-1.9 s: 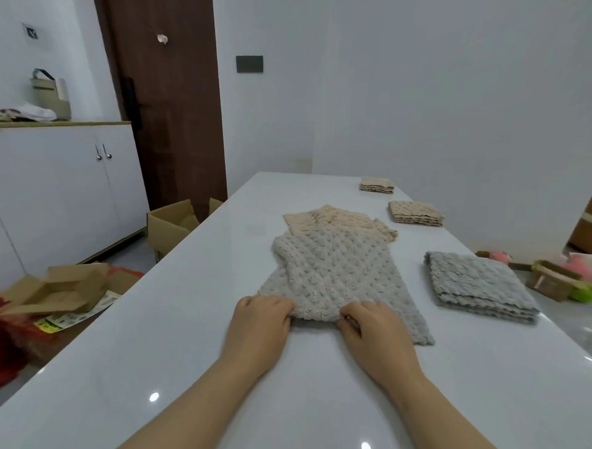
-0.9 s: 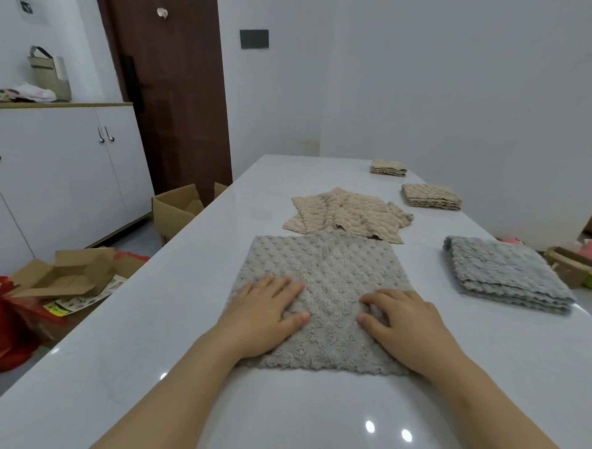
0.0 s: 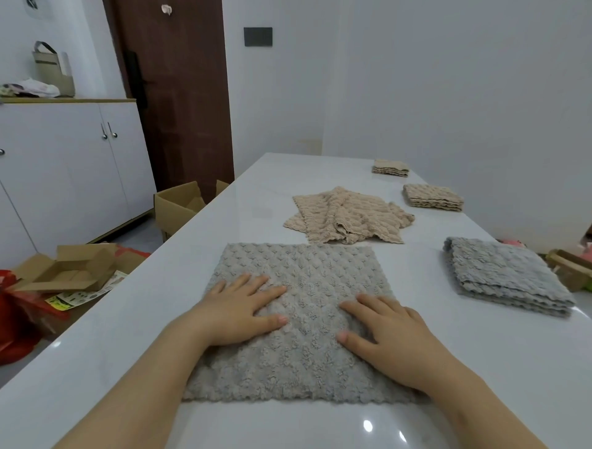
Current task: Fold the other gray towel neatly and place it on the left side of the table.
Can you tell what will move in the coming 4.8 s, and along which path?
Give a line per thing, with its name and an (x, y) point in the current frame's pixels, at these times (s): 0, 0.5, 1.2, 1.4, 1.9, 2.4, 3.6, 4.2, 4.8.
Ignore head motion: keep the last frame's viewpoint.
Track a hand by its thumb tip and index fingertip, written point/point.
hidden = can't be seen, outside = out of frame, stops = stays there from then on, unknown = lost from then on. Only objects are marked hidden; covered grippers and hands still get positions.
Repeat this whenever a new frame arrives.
gray textured towel: (307, 313) (308, 316) (299, 310) (300, 304) (300, 297) (302, 297) (313, 332) (305, 321) (309, 302)
left hand: (296, 318)/(287, 282) (313, 335)/(308, 294) (305, 334)/(312, 305) (291, 400)/(307, 317) (221, 302)/(239, 288) (231, 268)/(224, 278) (254, 287)/(245, 291) (222, 252)/(226, 255) (229, 245)/(231, 243)
right hand: (335, 325)/(335, 290) (335, 330)/(331, 297) (318, 378)/(308, 346) (329, 347)/(320, 334) (370, 326)/(364, 319) (375, 321)/(394, 324) (367, 321)/(373, 326) (399, 302)/(396, 300) (392, 275)/(392, 276)

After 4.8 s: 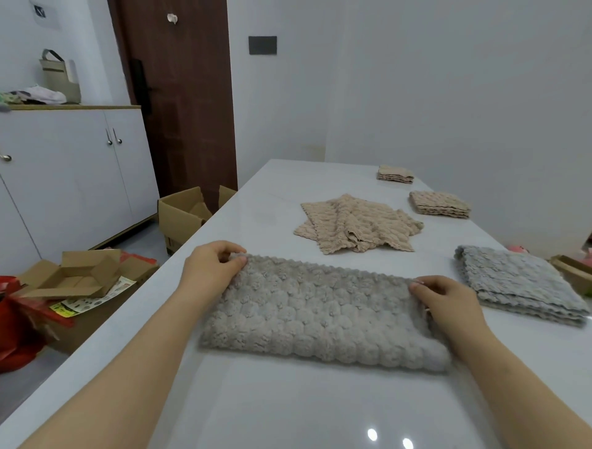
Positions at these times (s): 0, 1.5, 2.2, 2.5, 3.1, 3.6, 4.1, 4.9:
gray textured towel: (326, 312) (308, 287) (307, 266) (317, 289) (322, 302) (325, 304) (327, 306) (314, 301)
left hand: (245, 254)/(247, 253) (217, 225)/(220, 223) (215, 217)/(205, 218) (216, 228)/(206, 222) (240, 280)/(250, 269) (314, 315)/(308, 283) (329, 315)/(326, 284) (292, 303)/(292, 278)
right hand: (408, 284)/(408, 285) (421, 270)/(409, 254) (408, 229)/(415, 231) (408, 241)/(411, 237) (389, 271)/(395, 246) (391, 284)/(397, 251) (396, 297)/(400, 295) (352, 240)/(359, 212)

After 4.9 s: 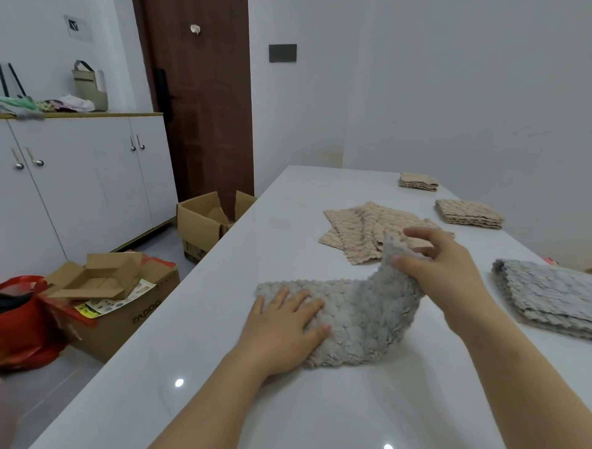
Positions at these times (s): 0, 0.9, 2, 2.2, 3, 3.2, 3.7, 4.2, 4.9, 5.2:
gray textured towel: (350, 315) (310, 315) (309, 323) (310, 318) (177, 305) (71, 286) outside (119, 184) (242, 161) (269, 165)
left hand: (326, 316)/(323, 289) (276, 289)/(288, 277) (296, 303)/(292, 276) (299, 306)/(259, 268) (151, 297)/(146, 301) (40, 280)/(40, 283) outside (106, 179)/(109, 182) (236, 155)/(237, 156) (264, 158)/(265, 161)
right hand: (392, 252)/(399, 223) (329, 273)/(320, 267) (322, 301)/(317, 280) (331, 304)/(349, 279) (201, 290)/(222, 287) (93, 275)/(120, 272) outside (127, 182)/(131, 182) (245, 161)/(247, 162) (271, 163)/(273, 165)

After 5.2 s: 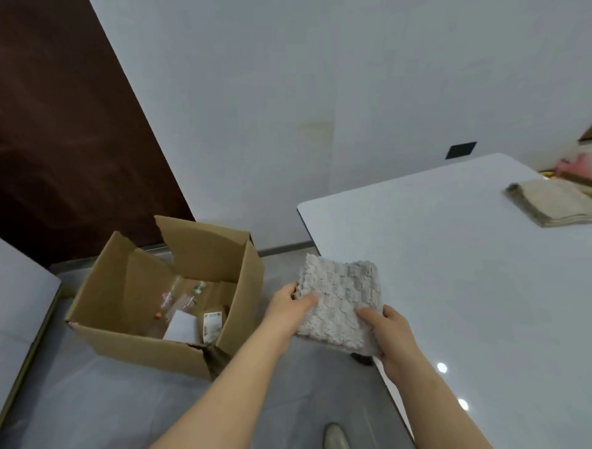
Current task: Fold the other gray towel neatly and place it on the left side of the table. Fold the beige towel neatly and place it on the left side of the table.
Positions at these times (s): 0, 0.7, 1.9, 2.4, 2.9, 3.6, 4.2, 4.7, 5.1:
gray textured towel: (339, 303) (364, 253) stops
left hand: (318, 291)/(315, 285) (340, 243)/(330, 234) outside unknown
right hand: (354, 309)/(355, 306) (383, 253)/(388, 248) outside unknown

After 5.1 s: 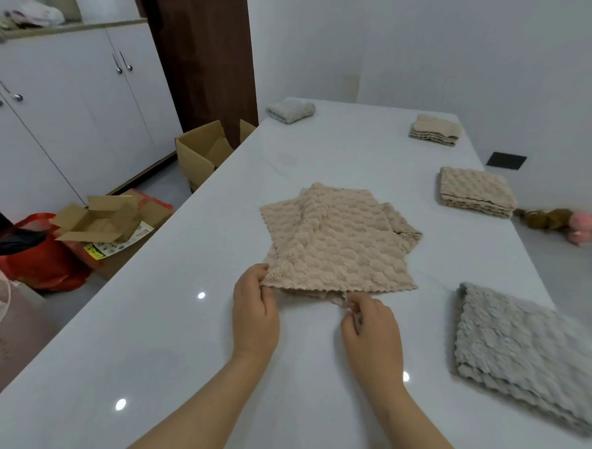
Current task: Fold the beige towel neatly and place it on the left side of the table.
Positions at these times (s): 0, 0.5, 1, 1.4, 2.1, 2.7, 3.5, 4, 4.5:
beige textured towel: (338, 243) (334, 236) (329, 238) (322, 240) (304, 249) (305, 247) (318, 318) (321, 293) (318, 289)
left hand: (263, 280)/(270, 264) (271, 306)/(269, 312) (250, 315)/(255, 319) (247, 285)/(250, 291) (243, 263)/(248, 277) (202, 249)/(211, 256) (268, 329)/(264, 328) (263, 272)/(262, 272) (273, 291)/(275, 293)
right hand: (351, 312)/(345, 296) (330, 324)/(344, 289) (332, 337)/(336, 302) (329, 329)/(336, 292) (346, 310)/(337, 290) (337, 305)/(332, 315) (340, 334)/(349, 346) (342, 302)/(350, 322) (328, 317)/(340, 335)

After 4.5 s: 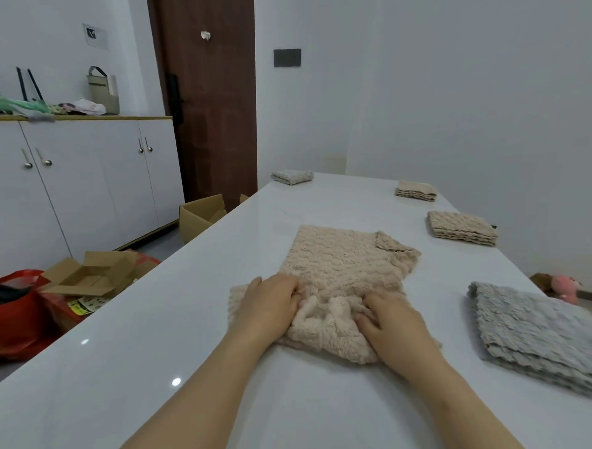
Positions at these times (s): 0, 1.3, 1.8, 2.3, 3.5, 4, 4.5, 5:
beige textured towel: (328, 322) (326, 373) (317, 370) (320, 370) (329, 359) (317, 356) (330, 355) (317, 388)
left hand: (299, 285)/(299, 290) (270, 320)/(266, 322) (256, 309)/(257, 296) (266, 304)/(276, 277) (288, 297)/(294, 301) (266, 364)/(259, 363) (238, 330)/(253, 336) (233, 343)/(235, 352)
right hand: (354, 304)/(368, 318) (348, 326)/(349, 337) (367, 302)/(370, 282) (372, 327)/(374, 334) (379, 307)/(374, 313) (386, 381)/(385, 372) (438, 364)/(434, 362) (408, 393)/(407, 403)

